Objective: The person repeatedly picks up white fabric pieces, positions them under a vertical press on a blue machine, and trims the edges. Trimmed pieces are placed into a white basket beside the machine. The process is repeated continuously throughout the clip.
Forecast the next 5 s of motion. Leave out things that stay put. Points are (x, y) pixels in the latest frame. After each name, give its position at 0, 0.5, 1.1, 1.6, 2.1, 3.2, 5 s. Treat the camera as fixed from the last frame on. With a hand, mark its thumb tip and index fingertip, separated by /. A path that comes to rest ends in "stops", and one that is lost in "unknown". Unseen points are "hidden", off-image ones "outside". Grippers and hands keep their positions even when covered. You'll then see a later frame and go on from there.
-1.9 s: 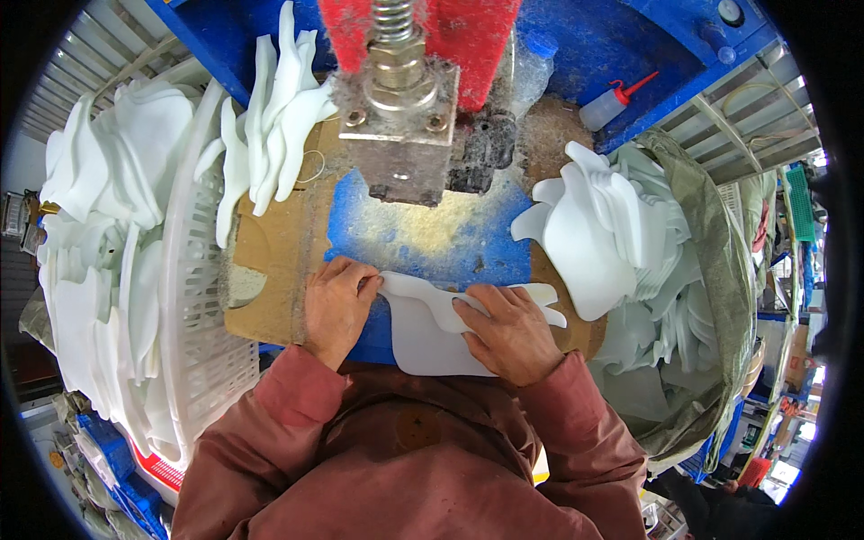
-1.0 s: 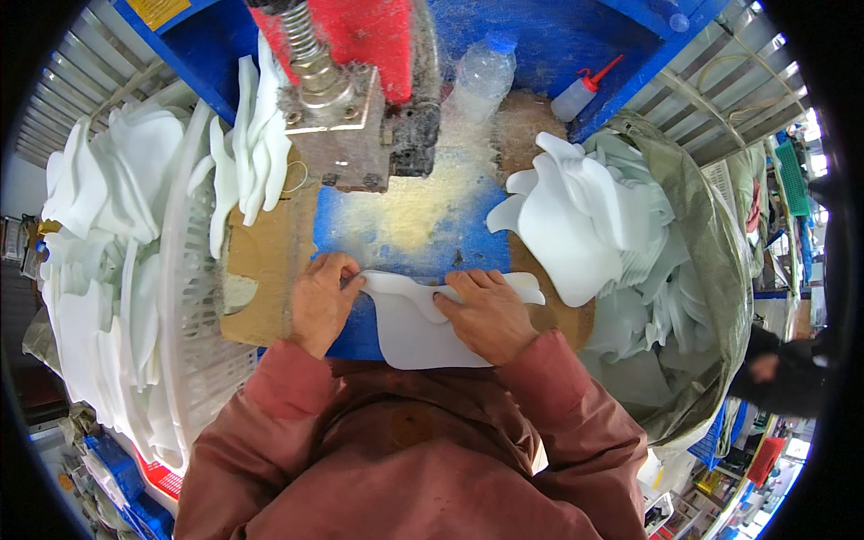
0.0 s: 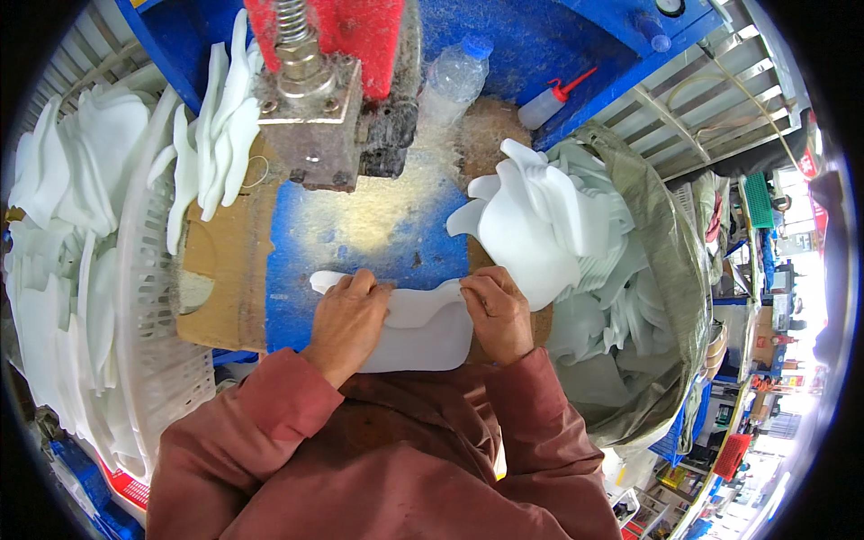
wide white foam panel: (416, 340) (412, 341) (423, 337) (429, 336) (427, 335) (442, 310) hidden
narrow white foam strip: (409, 306) (405, 307) (400, 296) (399, 294) (395, 295) (419, 275) hidden
left hand: (381, 312)/(389, 289) (382, 313)/(387, 292) (415, 327)/(425, 300) (413, 324)/(423, 300) (413, 324)/(423, 300) (429, 300)/(441, 263) unknown
right hand: (466, 291)/(466, 282) (459, 291)/(459, 284) (486, 301)/(489, 293) (489, 288)/(492, 285) (484, 286)/(489, 281) (504, 296)/(508, 273) (671, 256)/(675, 246)

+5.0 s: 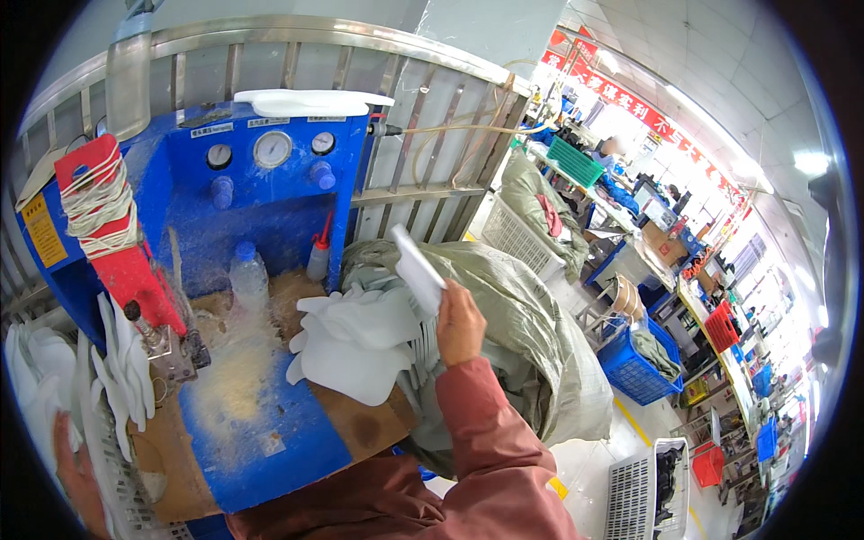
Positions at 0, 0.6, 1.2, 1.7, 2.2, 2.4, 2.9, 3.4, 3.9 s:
wide white foam panel: (421, 274) (257, 453) (213, 458) (185, 461) (190, 454) (191, 452) (191, 447) (196, 434) (206, 420)
right hand: (443, 297)/(442, 288) (319, 451)/(301, 443) (246, 418)/(241, 415) (215, 419)/(208, 414) (223, 417)/(213, 404) (224, 414)/(214, 401) (229, 411)/(219, 403) (237, 399)/(226, 383) (252, 386)/(240, 371)

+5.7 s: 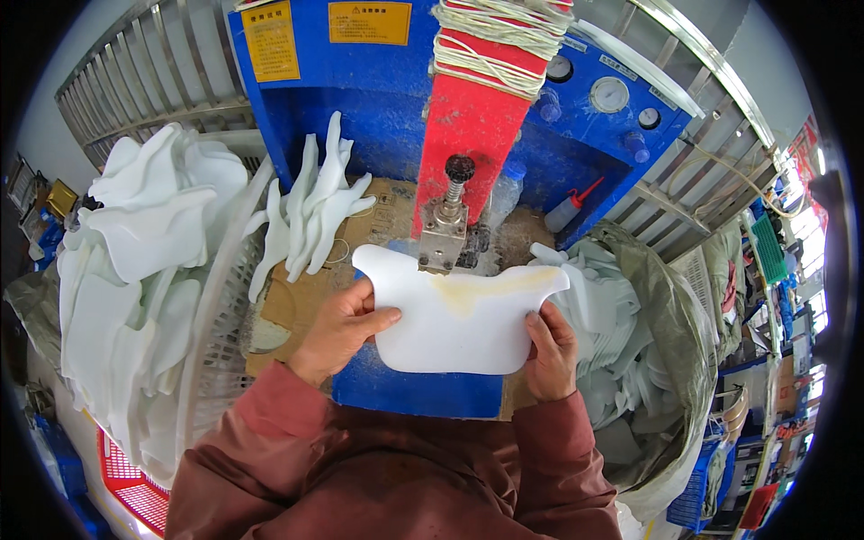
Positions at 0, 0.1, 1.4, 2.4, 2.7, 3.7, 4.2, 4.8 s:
wide white foam panel: (452, 321) (454, 321) (505, 347) (418, 375) (421, 375) (403, 377) (419, 372) (393, 382)
narrow white foam strip: hidden hidden hidden hidden hidden (261, 277) (396, 409) (406, 358)
left hand: (396, 313)/(401, 282) (399, 315)/(405, 285) (452, 337)/(458, 319) (328, 367)/(320, 338) (300, 288)/(289, 263) (211, 352)/(215, 327) (354, 399)/(368, 384) (350, 344)/(352, 331)
right hand: (530, 316)/(524, 294) (533, 318)/(526, 297) (574, 350)/(571, 330) (483, 388)/(473, 393) (480, 391)/(476, 384) (407, 412)/(388, 387) (423, 444)/(413, 404) (417, 395)/(409, 357)

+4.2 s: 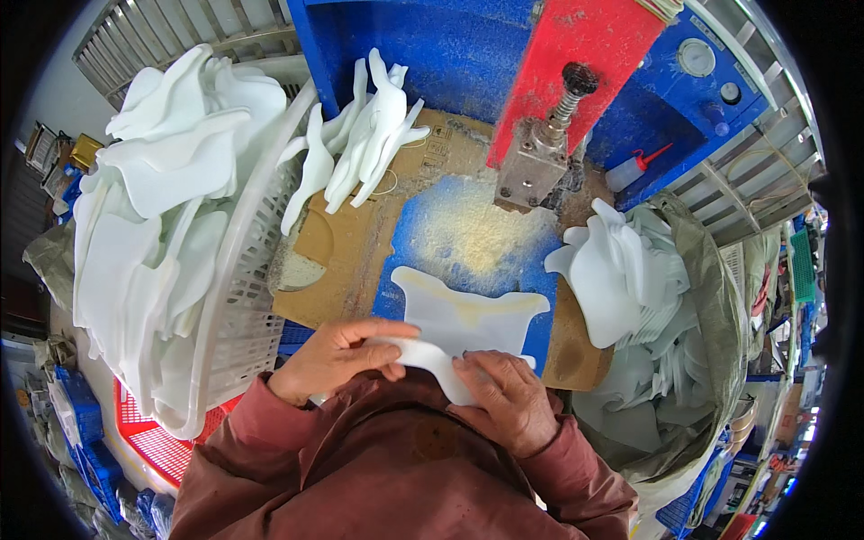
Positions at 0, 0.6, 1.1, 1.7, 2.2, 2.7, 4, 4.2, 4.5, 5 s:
wide white foam panel: (468, 324) (436, 331) (434, 332) (434, 331) (441, 328) (469, 336) (491, 334) (498, 337) stops
narrow white foam strip: (439, 364) (453, 306) (450, 307) (449, 306) (451, 301) (473, 310) (485, 302) (473, 297) stops
left hand: (393, 349)/(410, 333) (391, 285)/(395, 271) (393, 281)/(397, 268) (395, 278)/(395, 270) (398, 275)/(397, 262) (435, 295)/(441, 281) (472, 314)/(481, 296) (493, 320)/(500, 307) stops
right hand: (462, 406)/(459, 360) (459, 348)/(457, 306) (456, 339)/(454, 301) (455, 332)/(454, 300) (457, 324)/(454, 303) (513, 323)/(512, 303) (525, 300)/(524, 288) (540, 304)/(543, 292) (546, 307)/(548, 301) (546, 298)/(547, 296)

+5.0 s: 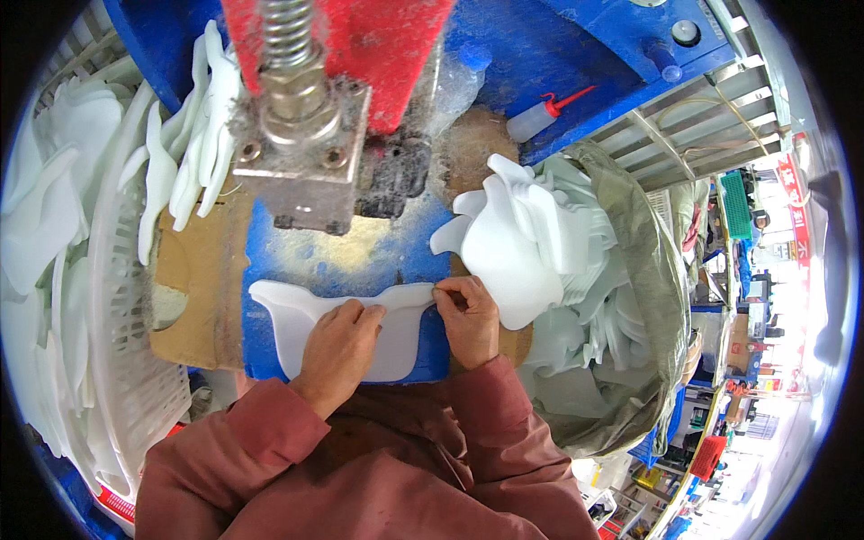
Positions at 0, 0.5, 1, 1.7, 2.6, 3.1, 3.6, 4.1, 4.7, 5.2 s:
wide white foam panel: (385, 344) (356, 339) (360, 323) (378, 347) hidden (30, 375) hidden hidden hidden hidden
narrow white foam strip: (346, 304) (341, 303) (351, 287) (351, 312) hidden hidden hidden hidden hidden hidden
wide white foam panel: hidden hidden hidden hidden hidden hidden (516, 252) (518, 238) (339, 358) (286, 366)
left hand: (375, 330)/(381, 313) (363, 319)/(370, 307) (356, 306)/(358, 293) (365, 338)/(362, 300) unknown
right hand: (437, 292)/(438, 289) (421, 284)/(431, 277) (416, 273)/(419, 267) (437, 326)/(440, 308) (423, 381)/(412, 361) (474, 349)/(462, 331) (510, 297)/(541, 264) (532, 273)/(541, 251) (380, 424)/(371, 401) (376, 334)/(367, 302)

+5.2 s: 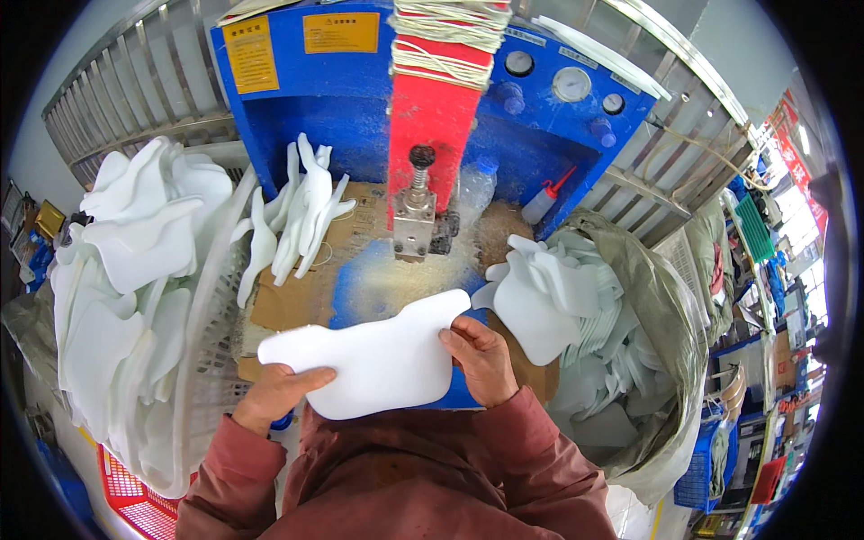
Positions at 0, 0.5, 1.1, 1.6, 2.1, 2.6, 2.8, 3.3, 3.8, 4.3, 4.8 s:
wide white foam panel: (374, 362) (330, 331) (344, 324) (362, 318) (384, 312) (408, 304) (416, 301) (402, 288) (418, 303) (437, 310) (456, 316)
left hand: (330, 373)/(330, 340) (279, 333)/(274, 304) (291, 324)/(287, 292) (312, 314)/(308, 281) (333, 307)/(330, 278) (362, 301)/(362, 280) (370, 300)/(370, 277) (354, 279)/(355, 258) (370, 301)/(372, 272) (389, 308)/(392, 286) (406, 319)/(409, 295)
right hand: (442, 334)/(435, 318) (402, 305)/(395, 286) (417, 301)/(412, 281) (439, 296)/(434, 278) (459, 290)/(453, 272) (486, 285)/(482, 267) (495, 281)/(491, 265) (483, 267)/(476, 252) (499, 285)/(493, 269) (517, 293)/(512, 276) (533, 302)/(528, 286)

